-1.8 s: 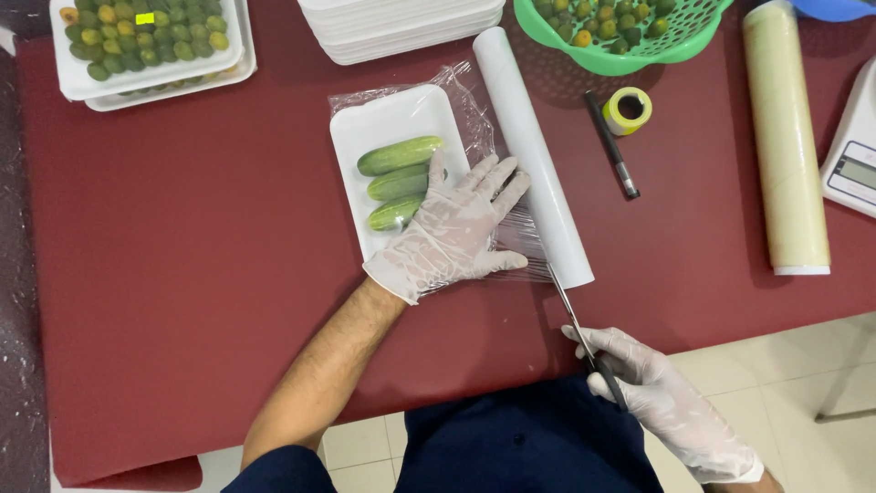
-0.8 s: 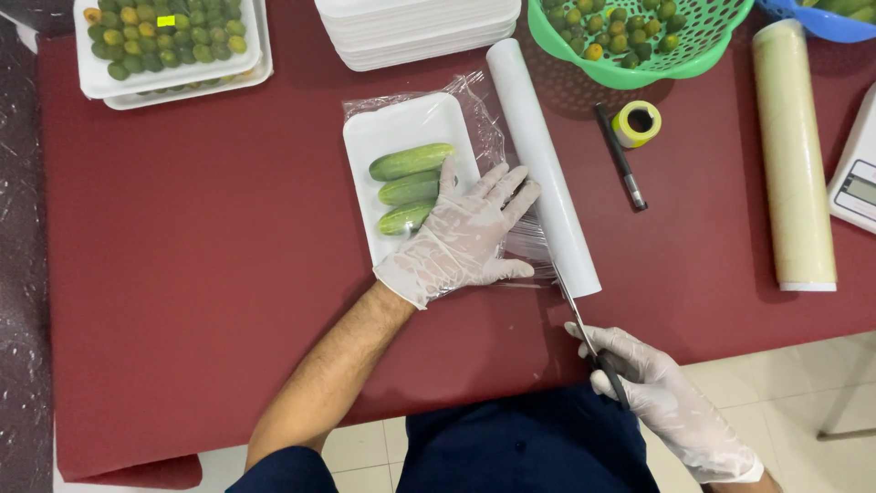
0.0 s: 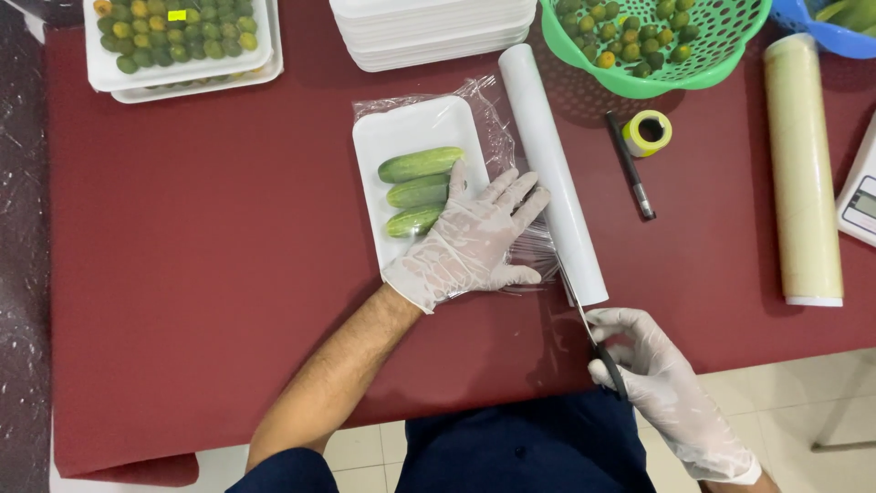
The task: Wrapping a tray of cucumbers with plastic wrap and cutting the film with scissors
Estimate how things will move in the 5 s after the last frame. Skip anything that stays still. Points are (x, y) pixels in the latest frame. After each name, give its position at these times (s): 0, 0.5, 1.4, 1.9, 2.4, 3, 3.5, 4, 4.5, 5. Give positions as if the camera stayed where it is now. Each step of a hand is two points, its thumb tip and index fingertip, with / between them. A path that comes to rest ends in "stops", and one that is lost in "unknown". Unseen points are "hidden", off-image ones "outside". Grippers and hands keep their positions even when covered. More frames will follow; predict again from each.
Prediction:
black-handled scissors: (586, 325) (583, 311) (574, 288) (566, 272) (561, 256) (556, 236) (548, 216) (543, 203) (539, 185) (535, 171)
left hand: (538, 281)/(545, 191) (537, 280)/(544, 192) (541, 278)/(543, 192) (543, 275)/(538, 184) (541, 273)/(523, 183) stops
right hand: (589, 369)/(591, 321) (587, 349)/(597, 315) (576, 311)/(582, 279) (554, 293)/(573, 263) (555, 275)/(569, 249) (540, 252)/(560, 228) (539, 232)/(556, 208) (537, 220)/(553, 193) (532, 201)/(549, 172) (529, 187)/(543, 157)

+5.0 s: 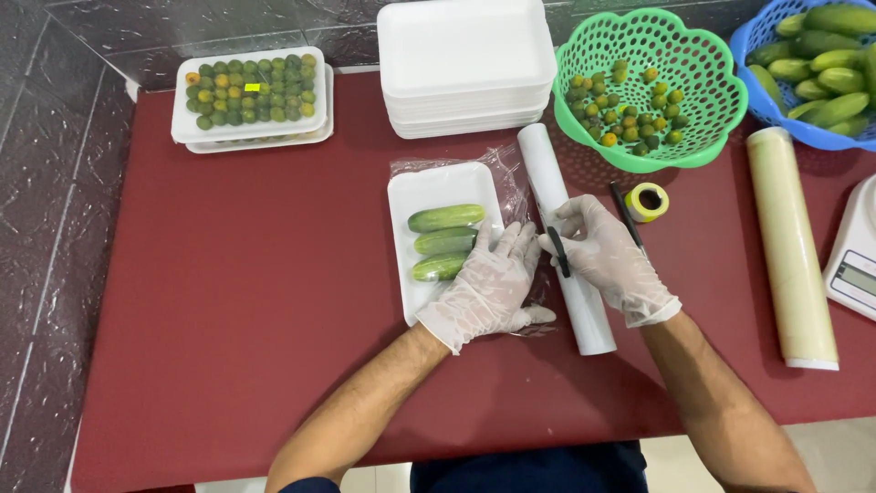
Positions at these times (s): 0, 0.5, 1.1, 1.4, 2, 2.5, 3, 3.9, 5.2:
black-handled scissors: (550, 230) (544, 219) (537, 196) (535, 187) (577, 192) (688, 253) (699, 248) (685, 255) (675, 276)
white roll of plastic wrap: (565, 238) (565, 238) (565, 238) (565, 238) (565, 238) (565, 238) (574, 238) (581, 249) (761, 253)
left hand: (547, 324)/(537, 243) (550, 328)/(535, 243) (549, 329)/(538, 246) (549, 328)/(538, 246) (551, 326)/(540, 242) (564, 296)/(552, 230) (602, 291)/(582, 237) (604, 293)/(601, 247) (779, 309)/(775, 273)
right hand: (545, 244)/(558, 219) (537, 224)/(551, 204) (527, 202)/(543, 182) (529, 193)/(543, 173) (572, 214)/(584, 186) (680, 280)/(694, 259) (702, 284)/(698, 267) (691, 292)/(685, 270) (794, 290)/(779, 268)

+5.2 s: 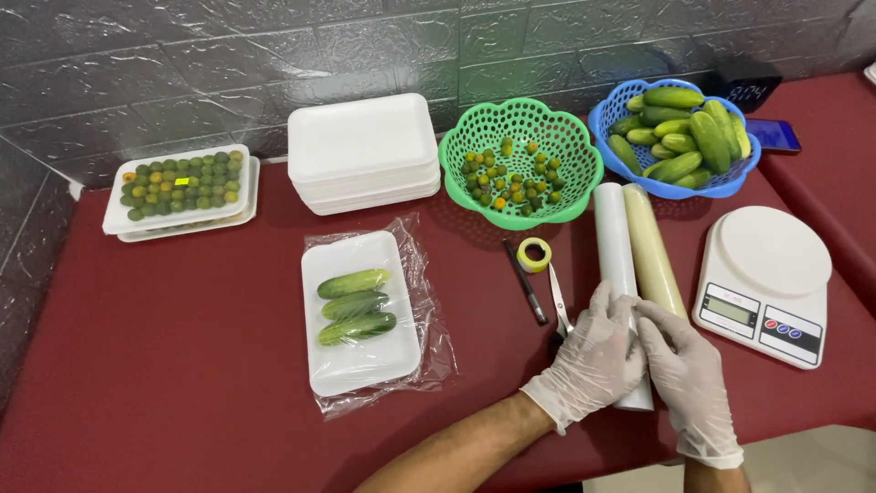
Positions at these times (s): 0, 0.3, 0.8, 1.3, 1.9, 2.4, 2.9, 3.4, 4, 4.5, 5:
white foam tray with three cucumbers: (357, 308) (357, 308) (357, 308) (357, 308) (357, 308) (357, 308) (360, 308) (365, 313) (366, 323) (361, 330) (364, 336)
left hand: (637, 343)/(631, 310) (637, 332)/(625, 317) (636, 365)/(619, 318) (452, 241)/(468, 227) (284, 244)/(295, 245) (305, 255)/(323, 243) (308, 256)/(321, 251) (294, 264)/(300, 270) (271, 312)/(273, 322) (264, 346)/(271, 355) (276, 373)/(279, 380)
right hand: (642, 324)/(633, 305) (635, 321)/(627, 304) (627, 321)/(619, 305) (613, 340)/(612, 319) (492, 360)/(486, 334) (471, 360)/(463, 336) (479, 355)/(471, 333) (489, 350)/(483, 329) (487, 345)/(482, 325) (495, 335)/(490, 317) (493, 329)/(487, 312)

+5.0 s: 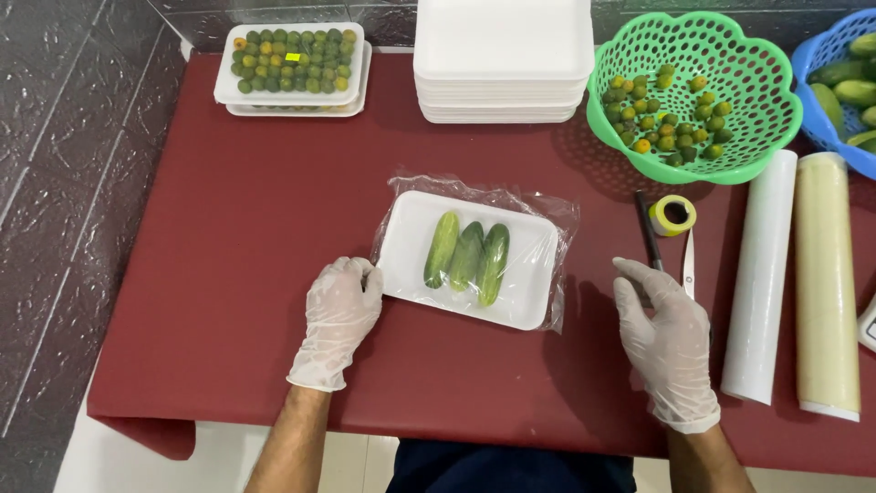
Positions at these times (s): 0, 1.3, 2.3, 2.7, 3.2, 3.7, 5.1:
white foam tray with three cucumbers: (467, 259) (471, 261) (471, 261) (471, 261) (496, 276) stops
clear sheet of plastic film: (475, 251) (472, 251) (472, 251) (473, 251) (498, 265) stops
left hand: (369, 275)/(369, 283) (363, 208)/(359, 215) (371, 201)/(366, 183) (384, 199)/(383, 176) (408, 197)/(411, 176) (411, 193)/(408, 172) (426, 202)/(410, 166)
right hand: (624, 285)/(617, 265) (597, 252)/(594, 229) (556, 300)/(555, 310) (568, 302)/(555, 314) (585, 330)/(574, 344) (475, 208)/(469, 176) (452, 206)/(454, 199)

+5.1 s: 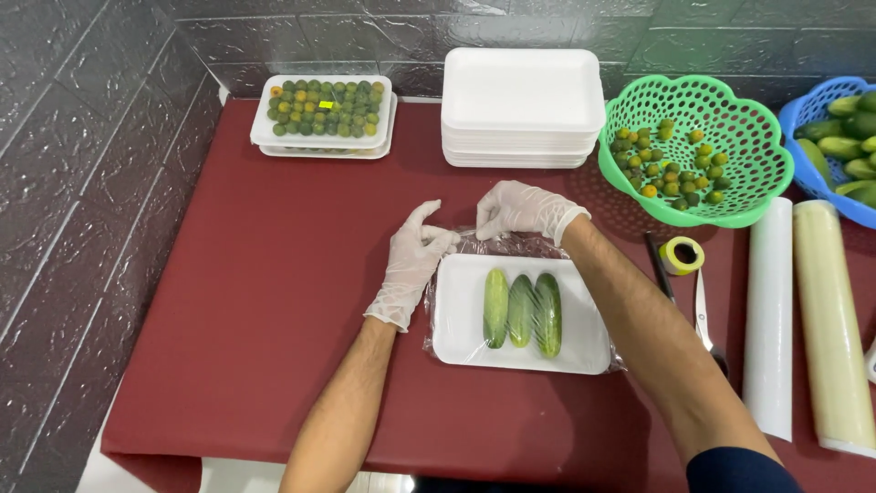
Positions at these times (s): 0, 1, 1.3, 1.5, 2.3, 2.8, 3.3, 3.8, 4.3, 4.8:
left hand: (453, 238)/(437, 204) (443, 230)/(449, 228) stops
right hand: (478, 242)/(479, 235) (505, 244)/(500, 238) (526, 252)/(517, 246) (532, 254)/(528, 245) (559, 254)/(550, 249) (575, 258)/(568, 251) (584, 259)/(574, 254) (591, 238)/(595, 243) (600, 229)/(602, 229) (604, 223)/(606, 224)

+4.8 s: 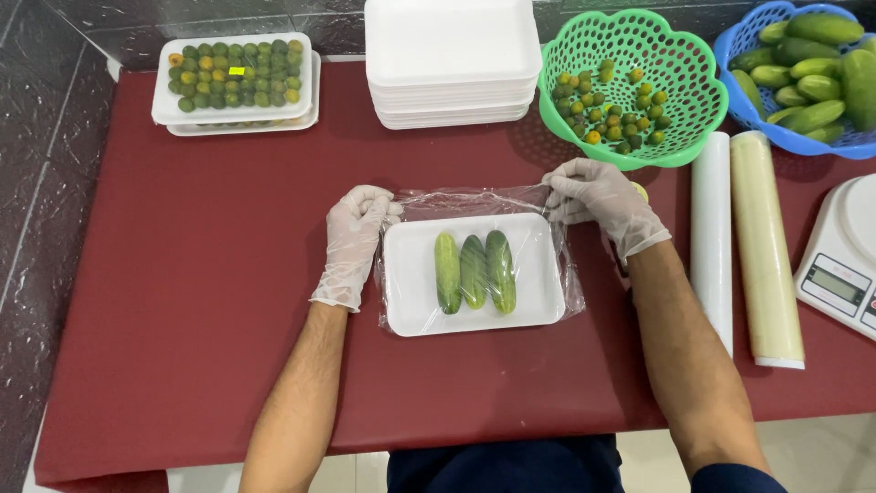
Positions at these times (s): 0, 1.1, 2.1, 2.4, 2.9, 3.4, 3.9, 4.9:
right hand: (547, 179)/(549, 180) (526, 210)/(518, 183) (540, 181)/(528, 173) (541, 179)/(530, 169) (527, 207)/(527, 183) (529, 206)/(524, 182) (525, 202)/(518, 172) (544, 189)/(535, 191)

